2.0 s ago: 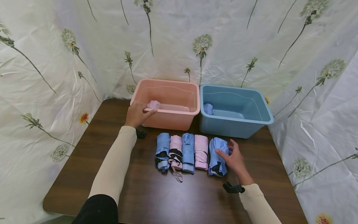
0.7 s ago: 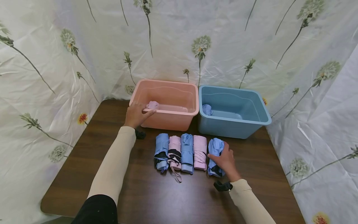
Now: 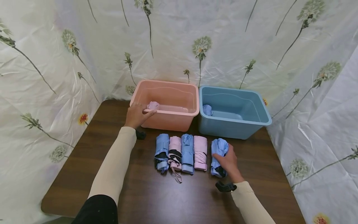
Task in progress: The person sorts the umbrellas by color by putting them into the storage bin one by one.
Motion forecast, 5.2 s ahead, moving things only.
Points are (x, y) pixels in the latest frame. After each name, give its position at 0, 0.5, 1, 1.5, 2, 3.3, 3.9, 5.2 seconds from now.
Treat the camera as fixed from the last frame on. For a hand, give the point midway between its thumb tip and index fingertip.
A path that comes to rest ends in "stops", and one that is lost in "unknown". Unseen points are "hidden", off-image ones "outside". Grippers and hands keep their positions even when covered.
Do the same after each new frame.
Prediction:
loosely folded blue umbrella: (219, 156) (223, 154) (225, 151) (226, 147) (229, 139) (241, 102) (237, 98) (229, 104)
right hand: (227, 146) (231, 144) (233, 141) (233, 136) (235, 128) (247, 95) (244, 91) (235, 100)

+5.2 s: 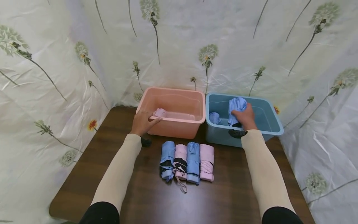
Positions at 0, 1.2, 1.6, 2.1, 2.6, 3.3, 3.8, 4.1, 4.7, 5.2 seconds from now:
loosely folded blue umbrella: (237, 111) (228, 120) stops
right hand: (243, 107) (244, 107) (245, 106) (246, 100) (247, 98) (243, 101) (236, 112) (233, 123) (227, 140) (224, 151)

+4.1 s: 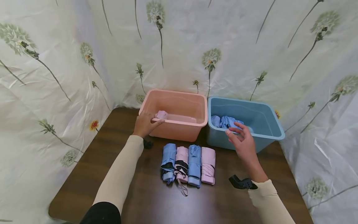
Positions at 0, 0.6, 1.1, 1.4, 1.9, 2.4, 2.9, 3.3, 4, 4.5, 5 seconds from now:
right hand: (236, 126) (229, 143) (225, 154) (224, 155) (221, 155) (217, 156) (215, 154) (214, 153) (214, 151) (216, 152) (218, 149)

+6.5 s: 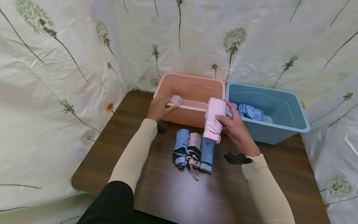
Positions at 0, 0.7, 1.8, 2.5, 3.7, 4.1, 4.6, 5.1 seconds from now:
plain pink folded umbrella: (215, 120) (214, 100) (199, 94) (198, 97) (189, 103) stops
right hand: (226, 108) (226, 91) (210, 86) (207, 90) (208, 93) stops

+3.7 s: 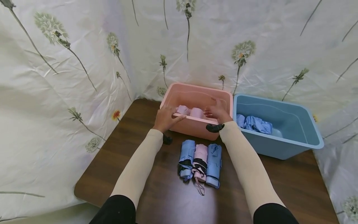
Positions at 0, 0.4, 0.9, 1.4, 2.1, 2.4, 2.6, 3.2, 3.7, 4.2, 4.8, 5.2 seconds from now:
right hand: (215, 103) (213, 103) (214, 104) (216, 103) (221, 103) (226, 106) (227, 113) (229, 129) (229, 143) (224, 149) (221, 149) (221, 150)

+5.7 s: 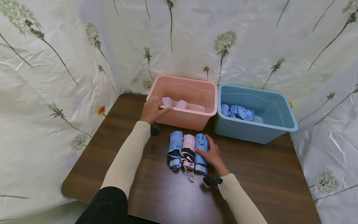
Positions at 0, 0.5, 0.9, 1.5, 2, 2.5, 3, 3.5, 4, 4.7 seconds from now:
neatly rolled blue umbrella: (201, 154) (202, 154) (203, 154) (205, 156) (209, 158) (214, 158) (221, 158) (229, 155) (236, 151) (254, 142)
right hand: (207, 140) (208, 140) (209, 141) (210, 143) (215, 145) (221, 145) (229, 145) (237, 143) (246, 138) (264, 130)

